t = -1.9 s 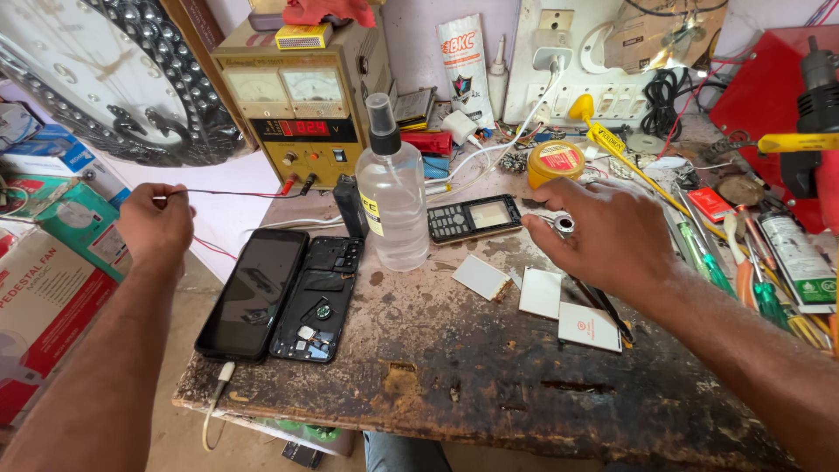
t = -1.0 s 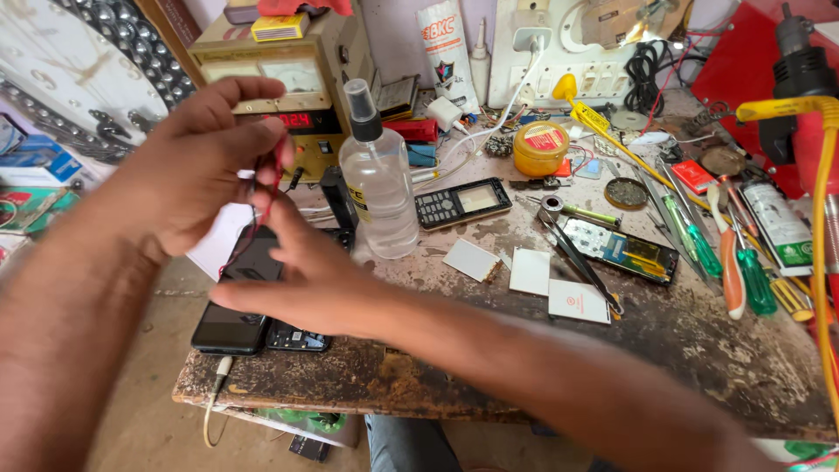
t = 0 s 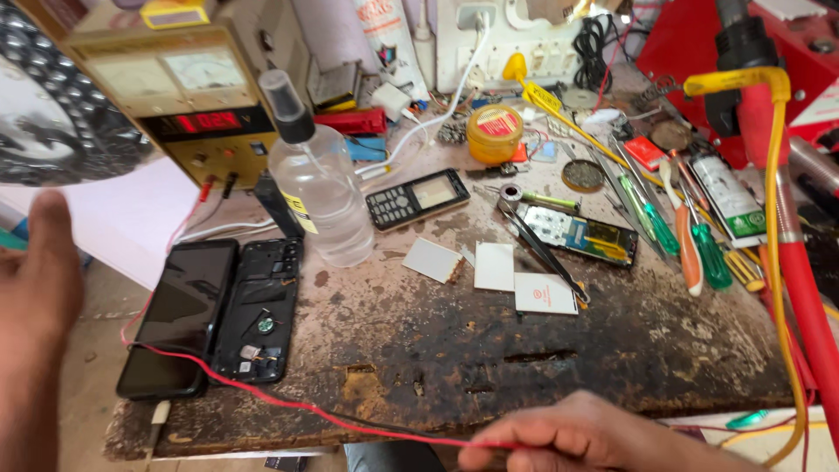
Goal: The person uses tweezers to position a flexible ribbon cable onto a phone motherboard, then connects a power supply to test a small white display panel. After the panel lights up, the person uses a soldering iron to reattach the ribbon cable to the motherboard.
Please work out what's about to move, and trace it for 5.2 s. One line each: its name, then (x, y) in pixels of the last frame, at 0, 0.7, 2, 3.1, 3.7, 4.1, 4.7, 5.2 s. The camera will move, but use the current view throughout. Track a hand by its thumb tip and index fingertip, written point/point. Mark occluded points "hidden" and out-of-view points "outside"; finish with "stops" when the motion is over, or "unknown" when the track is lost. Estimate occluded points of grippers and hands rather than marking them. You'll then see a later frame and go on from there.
red test lead: (269, 397) (497, 333) (154, 458) stops
black test lead: (367, 423) (503, 341) (488, 375) (507, 408) (503, 412) (499, 403) stops
left hand: (73, 191)/(61, 171) (456, 355)/(452, 313) (443, 303)/(439, 296) (454, 323)/(450, 316) (442, 306)/(438, 299) (442, 305)/(439, 294) (442, 311)/(436, 304) (445, 312)/(438, 307)
right hand: (499, 471)/(464, 460) (566, 326)/(553, 319) (539, 258)/(533, 260) (528, 302)/(517, 279) (523, 303)/(512, 279) (494, 300)/(486, 276) (494, 311)/(483, 285) (491, 310)/(481, 288)

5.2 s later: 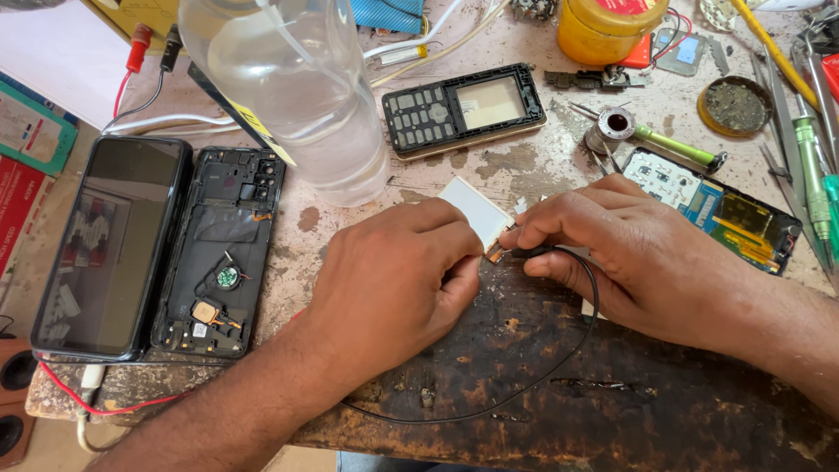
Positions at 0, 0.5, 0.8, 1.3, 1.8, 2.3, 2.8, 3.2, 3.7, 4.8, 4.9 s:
red test lead: (102, 412) (101, 410) (104, 408) (111, 408) (111, 407) (111, 408) (106, 406) (108, 407) (122, 402) (321, 300) (321, 299)
black test lead: (518, 392) (515, 387) (512, 381) (517, 373) (517, 374) (517, 376) (509, 377) (508, 378) (503, 375) (181, 104) (181, 103)
left hand: (474, 267)/(465, 259) (473, 263)/(463, 258) (476, 258)/(468, 255) (479, 260)/(473, 253) (481, 259)/(474, 254) (478, 258)/(471, 253) (476, 256)/(464, 254) (476, 256)/(464, 255) (477, 256)/(466, 254) (473, 256)/(468, 238) (471, 257)/(466, 240)
right hand: (533, 274)/(525, 242) (527, 271)/(521, 238) (525, 262)/(522, 233) (533, 254)/(524, 226) (536, 254)/(526, 228) (538, 256)/(520, 226) (535, 254)/(519, 226) (529, 254)/(519, 227) (531, 253)/(522, 231) (514, 253)/(510, 234) (514, 254)/(509, 233)

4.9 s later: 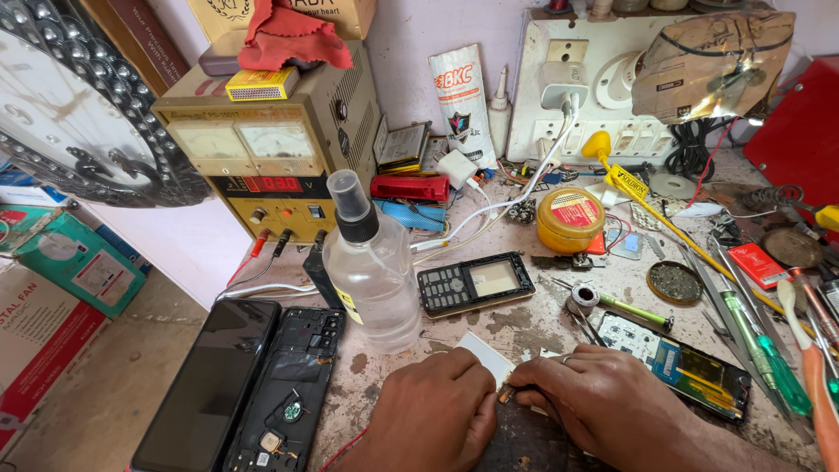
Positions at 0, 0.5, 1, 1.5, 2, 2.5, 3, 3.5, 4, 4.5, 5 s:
red test lead: (346, 447) outside outside outside outside outside outside (502, 400) (520, 459) outside outside
black test lead: (262, 271) (567, 463) outside outside outside outside outside outside outside outside outside
left hand: (488, 406)/(483, 388) (487, 385)/(487, 374) (497, 396)/(489, 311) (507, 408)/(537, 348) (488, 389)/(498, 359) (496, 379)/(502, 353) (483, 387)/(479, 366) (474, 382)/(468, 368) (483, 415)/(482, 394) (479, 421)/(484, 399) (480, 423)/(488, 396)
right hand: (529, 404)/(522, 383) (530, 398)/(527, 376) (530, 403)/(519, 360) (525, 436)/(514, 404) (549, 413)/(518, 376) (545, 402)/(534, 364) (542, 406)/(523, 374) (555, 421)/(542, 393) (586, 398)/(587, 390) (536, 411)/(527, 389) (533, 408)/(525, 390)

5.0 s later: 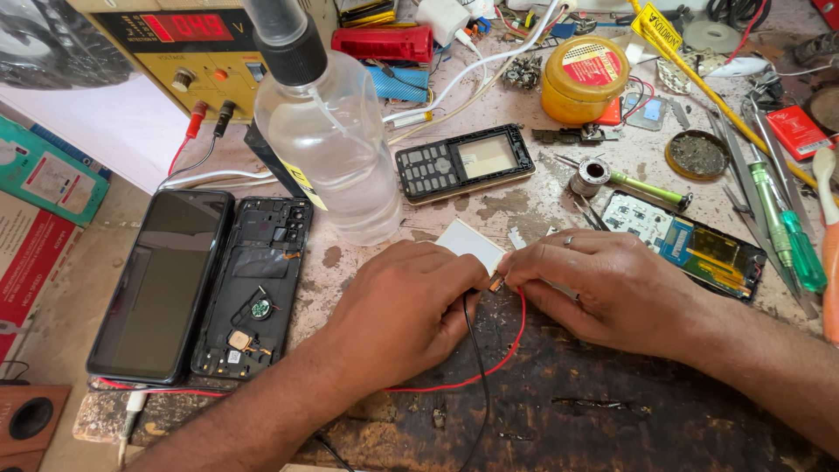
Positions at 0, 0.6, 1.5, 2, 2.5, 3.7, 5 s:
red test lead: (488, 372) (487, 372) (492, 364) (494, 361) (494, 358) (496, 356) (490, 364)

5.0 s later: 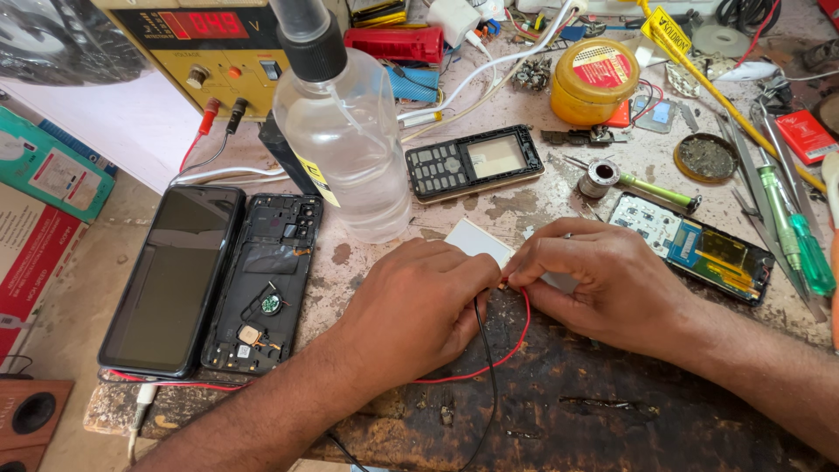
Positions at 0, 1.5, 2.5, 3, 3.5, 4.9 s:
red test lead: (496, 364) (493, 350) (486, 356) (495, 384) (502, 385) (441, 381)
black test lead: (494, 396) (478, 344) (485, 391) (492, 402) (481, 406) (447, 369)
left hand: (476, 310)/(480, 284) (474, 303)/(477, 284) (473, 301)/(478, 278) (483, 303)/(478, 287) (473, 312)/(501, 280) (468, 297)/(473, 288)
right hand: (528, 292)/(532, 282) (515, 285)/(515, 277) (523, 283)/(517, 274) (520, 294)/(509, 286) (527, 297)/(530, 289) (564, 285)/(540, 269)

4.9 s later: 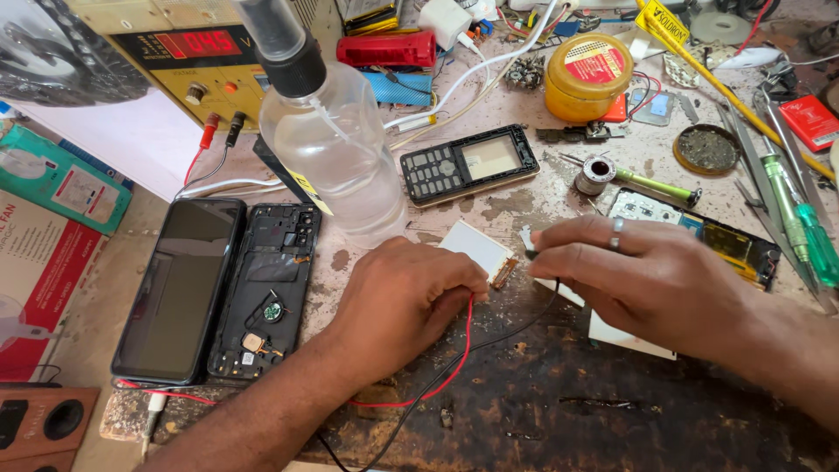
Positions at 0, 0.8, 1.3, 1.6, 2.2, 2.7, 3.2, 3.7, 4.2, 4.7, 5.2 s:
black test lead: (452, 370) (444, 379) stops
right hand: (568, 282)/(542, 267) (533, 282)/(526, 269) (532, 285)/(516, 267) (541, 286)/(514, 268) (539, 283)/(517, 271) (537, 284)/(518, 272) (542, 283)/(518, 268) (530, 286)/(523, 273) (535, 289)/(522, 277) (549, 293)/(529, 282) (554, 292)/(532, 280)

